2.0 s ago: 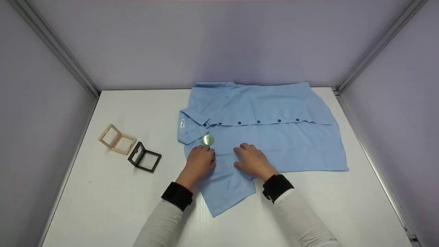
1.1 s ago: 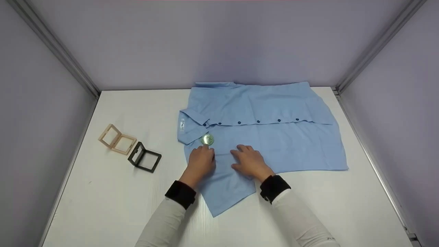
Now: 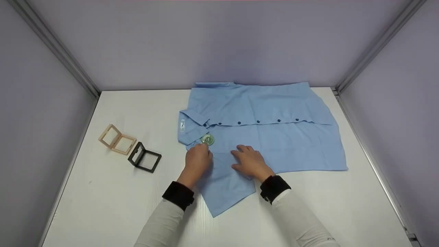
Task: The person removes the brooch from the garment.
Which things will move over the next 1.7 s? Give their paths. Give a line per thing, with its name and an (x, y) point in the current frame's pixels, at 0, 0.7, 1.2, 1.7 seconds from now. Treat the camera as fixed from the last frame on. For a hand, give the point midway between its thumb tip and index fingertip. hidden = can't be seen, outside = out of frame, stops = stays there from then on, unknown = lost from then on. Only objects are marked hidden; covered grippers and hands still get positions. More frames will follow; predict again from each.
right hand: (231, 159) (231, 159) (224, 157) (212, 150)

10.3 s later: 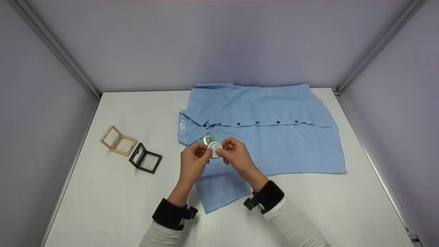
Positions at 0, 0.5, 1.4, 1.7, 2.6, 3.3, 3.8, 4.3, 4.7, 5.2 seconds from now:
round purple and yellow brooch: (214, 150) (215, 150) (214, 151) (214, 151) (213, 152) (212, 154) (204, 156) (181, 150) (149, 144) (115, 144)
left hand: (209, 150) (211, 151) (210, 151) (209, 150) (206, 149) (207, 152) (198, 156) (175, 150) (143, 146) (109, 147)
right hand: (217, 149) (218, 149) (217, 149) (218, 151) (217, 155) (217, 151) (215, 155) (220, 164) (227, 167) (227, 168)

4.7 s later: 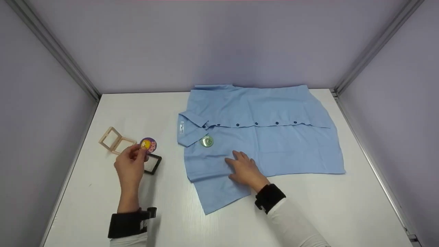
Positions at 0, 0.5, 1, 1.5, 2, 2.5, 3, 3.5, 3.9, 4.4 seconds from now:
round purple and yellow brooch: (148, 145) (114, 146) (118, 149) (124, 147) stops
left hand: (142, 147) (108, 148) (111, 150) (118, 149) (116, 150) (116, 150) (113, 143) (113, 130) (103, 133) (111, 139)

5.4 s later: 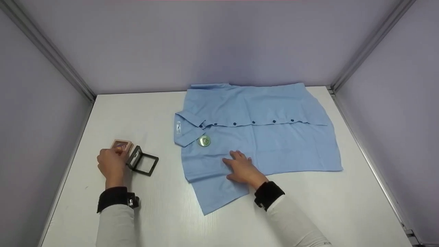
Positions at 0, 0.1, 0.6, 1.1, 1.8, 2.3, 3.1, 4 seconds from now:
left hand: (121, 152) (121, 153) (118, 148) (116, 150) (117, 154) (115, 152) (100, 134) (190, 154)

